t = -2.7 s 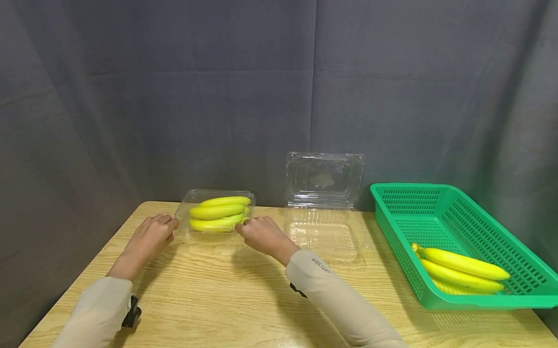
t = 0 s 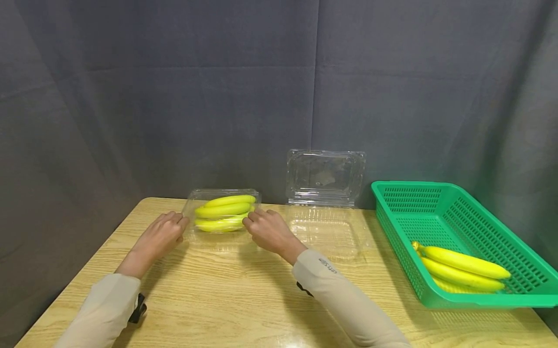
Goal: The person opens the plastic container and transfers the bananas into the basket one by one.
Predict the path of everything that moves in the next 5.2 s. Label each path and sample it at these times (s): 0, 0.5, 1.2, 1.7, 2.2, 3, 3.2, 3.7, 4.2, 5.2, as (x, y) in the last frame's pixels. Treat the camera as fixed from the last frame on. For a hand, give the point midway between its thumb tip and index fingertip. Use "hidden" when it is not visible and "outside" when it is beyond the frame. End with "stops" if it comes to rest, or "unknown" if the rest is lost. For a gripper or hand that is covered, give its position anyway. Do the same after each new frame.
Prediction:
left hand: (189, 226) (189, 227) (186, 227) (189, 225) (190, 223) (191, 213) (192, 211) (193, 205) (194, 203) (197, 193)
right hand: (256, 220) (258, 224) (264, 227) (264, 224) (261, 220) (262, 211) (262, 209) (263, 204) (263, 202) (266, 191)

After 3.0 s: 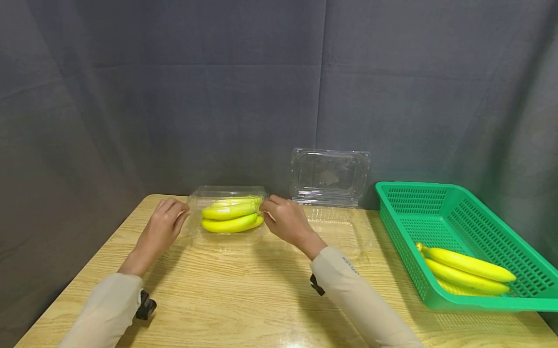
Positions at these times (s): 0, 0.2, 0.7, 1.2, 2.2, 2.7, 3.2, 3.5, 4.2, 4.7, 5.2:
clear plastic clamshell container: (227, 216) (227, 216) (228, 216) (229, 217) (232, 215) (233, 213) (232, 212) (232, 212) (233, 210) (235, 209) (238, 208)
left hand: (195, 211) (196, 208) (197, 202) (199, 201) (201, 191) (204, 186) (200, 179) (198, 177) (199, 176) (203, 174) (207, 171)
right hand: (265, 210) (266, 208) (267, 203) (267, 201) (269, 189) (271, 185) (271, 182) (272, 180) (273, 180) (275, 175) (279, 172)

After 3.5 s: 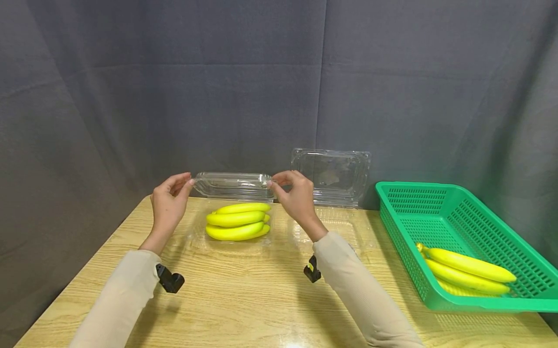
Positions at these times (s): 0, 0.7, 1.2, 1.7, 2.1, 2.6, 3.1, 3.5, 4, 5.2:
clear plastic clamshell container: (232, 212) (233, 210) (235, 209) (238, 208) (241, 206) (242, 205) (242, 204) (242, 204) (244, 202) (245, 200)
left hand: (198, 177) (199, 176) (203, 174) (207, 171) (210, 171) (211, 167) (211, 167) (213, 173) (215, 177) unknown
right hand: (272, 180) (273, 180) (276, 175) (279, 172) (282, 170) (284, 171) (283, 173) (282, 179) stops

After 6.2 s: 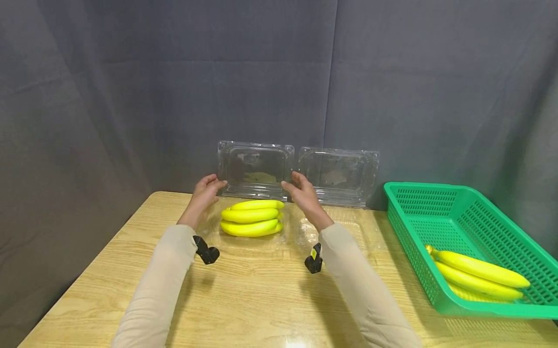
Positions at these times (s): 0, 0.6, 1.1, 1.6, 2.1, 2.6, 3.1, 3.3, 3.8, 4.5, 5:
right hand: (289, 176) (286, 173) (278, 176) (271, 185) (268, 191) (266, 194) (265, 196) (265, 197) (264, 201) (261, 205) (259, 206)

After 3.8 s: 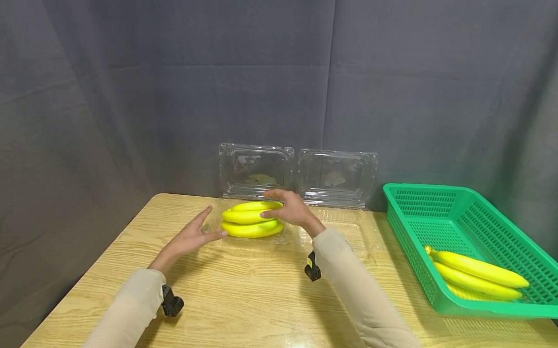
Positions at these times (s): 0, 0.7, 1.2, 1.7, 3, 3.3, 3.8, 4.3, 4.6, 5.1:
bunch of yellow bananas: (252, 219) (252, 219) (252, 220) (252, 220) (251, 222) (250, 222) (250, 221) (250, 213) (249, 208) (250, 202)
right hand: (264, 202) (262, 206) (259, 208) (258, 207) (256, 213) (256, 213) (256, 212) (258, 206) (258, 203) (261, 197)

